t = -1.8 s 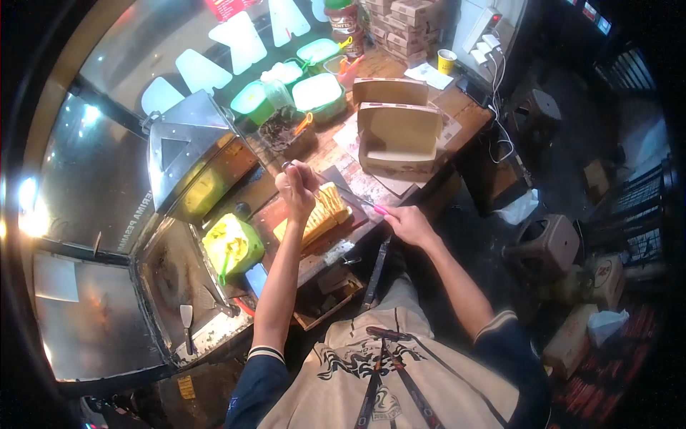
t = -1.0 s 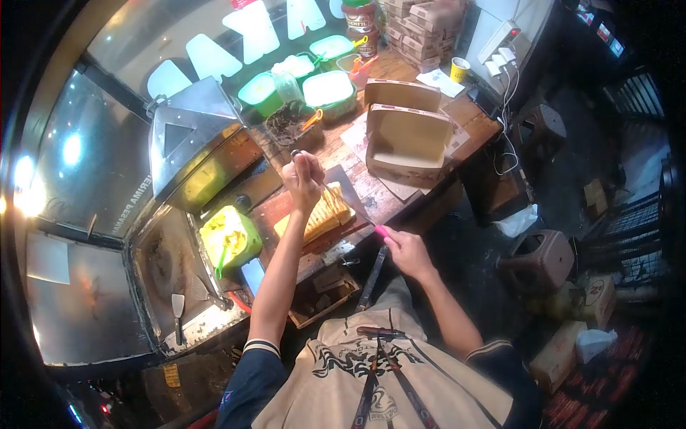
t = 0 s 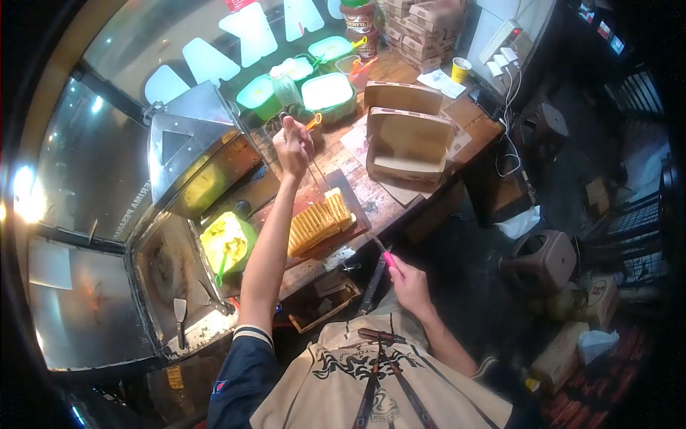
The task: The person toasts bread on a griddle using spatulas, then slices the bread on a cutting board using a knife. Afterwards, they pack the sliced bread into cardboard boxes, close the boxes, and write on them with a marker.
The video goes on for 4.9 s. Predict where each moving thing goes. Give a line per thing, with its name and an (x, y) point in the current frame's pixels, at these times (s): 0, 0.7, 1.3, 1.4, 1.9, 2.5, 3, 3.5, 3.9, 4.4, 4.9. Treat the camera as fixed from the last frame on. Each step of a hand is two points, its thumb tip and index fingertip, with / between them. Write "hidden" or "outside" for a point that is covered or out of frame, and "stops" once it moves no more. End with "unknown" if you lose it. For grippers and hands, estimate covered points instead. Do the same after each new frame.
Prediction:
pink-handled knife: (378, 242) (371, 237) (357, 268) (346, 258) (338, 252) (333, 242) (327, 235) (336, 247) (338, 252) (358, 263) (338, 275)
two-pronged metal fork: (307, 157) (276, 165) (293, 201) (292, 200) (290, 197) (293, 198) (290, 199) (290, 203) (293, 207) (290, 207) (278, 216)
left hand: (285, 118)/(304, 139) (238, 130)/(268, 143) (279, 185)/(298, 196) (276, 182)/(297, 194) (276, 177)/(296, 191) (275, 174)/(296, 189) (272, 178)/(292, 191) (272, 182)/(294, 194) (276, 187)/(296, 199) (272, 188)/(296, 201) (262, 196)/(283, 207)
right hand: (392, 267)/(391, 252) (386, 259)/(383, 245) (376, 298)/(375, 280) (367, 290)/(366, 270) (356, 283)/(358, 266) (347, 264)/(346, 254) (337, 255)/(335, 241) (348, 268)/(345, 253) (353, 272)/(351, 257) (375, 291)/(374, 274) (358, 304)/(356, 287)

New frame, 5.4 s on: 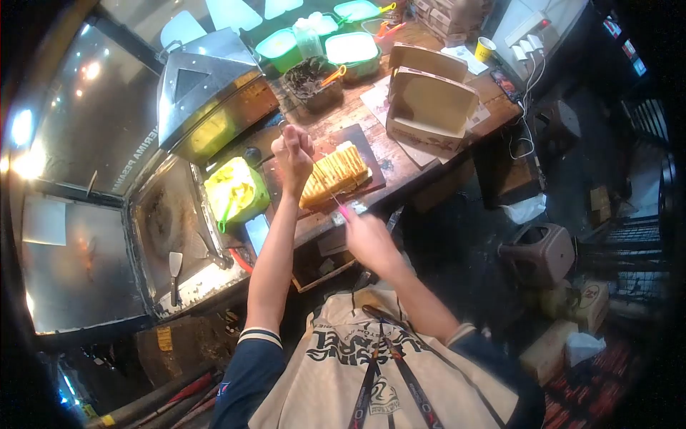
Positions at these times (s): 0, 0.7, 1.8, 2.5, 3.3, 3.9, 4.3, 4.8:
pink-handled knife: (338, 202) (328, 192) (373, 239) (337, 227) (314, 193) (338, 228) (337, 227) (369, 253)
two-pronged metal fork: (300, 151) (298, 152) (301, 153) (281, 160) stops
left hand: (283, 127)/(303, 145) (280, 128)/(299, 145) (290, 132)/(305, 149) (265, 139)/(286, 157) (265, 134)/(284, 152) (264, 136)/(286, 154) (267, 138)/(287, 155) (271, 142)/(289, 159)
right hand: (347, 219)/(346, 207) (341, 217)/(340, 204) (389, 272)/(389, 254) (356, 259)/(354, 239) (325, 213)/(324, 205) (348, 249)/(346, 231) (346, 243)/(344, 231) (392, 279)/(390, 262)

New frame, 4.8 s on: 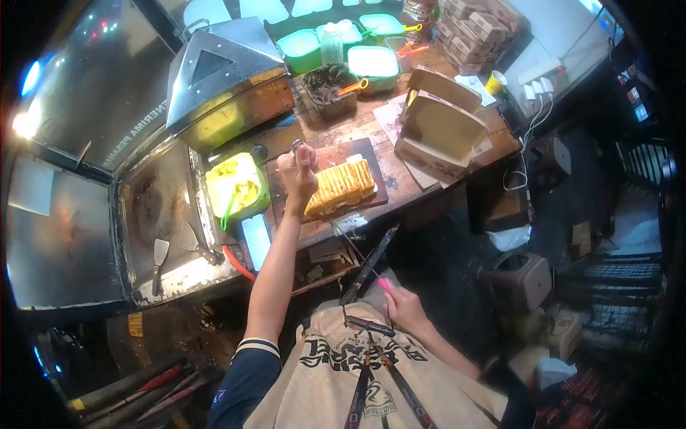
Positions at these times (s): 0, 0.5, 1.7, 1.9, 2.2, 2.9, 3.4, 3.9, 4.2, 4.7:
pink-handled knife: (369, 266) (400, 223) (388, 189) (373, 189) (382, 188) (457, 176) (509, 168) (371, 166) (356, 166) (356, 166)
two-pronged metal fork: (304, 164) (307, 155) (284, 147) (284, 148) (299, 135) (415, 93) (482, 166) (334, 172) (319, 191) (339, 178)
toasted bread loaf: (339, 186) (339, 186) (339, 186) (334, 182) (343, 181) (443, 137) (437, 141) (437, 141) (437, 141) hidden
left hand: (299, 147)/(309, 166) (292, 131)/(308, 148) (257, 132)/(273, 142) (257, 130)/(274, 141) (280, 111)/(293, 125) (411, 77)/(419, 88) (498, 158)/(496, 152) (314, 155)/(310, 160) (300, 181)/(289, 175) (407, 124)/(406, 134)
right hand: (388, 293)/(388, 276) (421, 242)/(417, 230) (423, 187)/(420, 182) (388, 181)/(395, 182) (388, 182)/(402, 191) (478, 152)/(484, 168) (529, 166)/(533, 173) (422, 168)/(414, 164) (450, 169)/(444, 166) (483, 160)/(474, 144)

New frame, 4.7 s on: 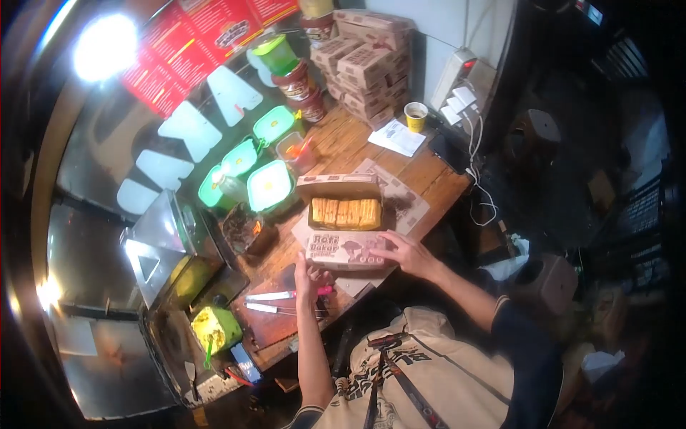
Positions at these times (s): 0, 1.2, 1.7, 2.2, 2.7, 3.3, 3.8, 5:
printed cardboard box: (347, 250) (371, 251) stops
printed cardboard box: (343, 205) (340, 209) (355, 206) (359, 209) (358, 204) (357, 195) (352, 202) (349, 205)
permanent marker: hidden hidden hidden hidden hidden hidden (434, 121) (370, 152)
left hand: (303, 255)/(314, 255) (328, 243)/(314, 239) (329, 226)/(328, 227) (332, 229)/(321, 224) (337, 226)/(322, 221) (382, 213)/(370, 176) (385, 204)/(366, 181) (355, 217)/(361, 230)
right hand: (398, 255)/(376, 248) (386, 202)/(386, 179) (394, 201)/(386, 191) (387, 210)/(384, 189) (390, 204)/(387, 182) (435, 129)/(433, 121) (436, 131)/(436, 132) (361, 147)/(360, 162)

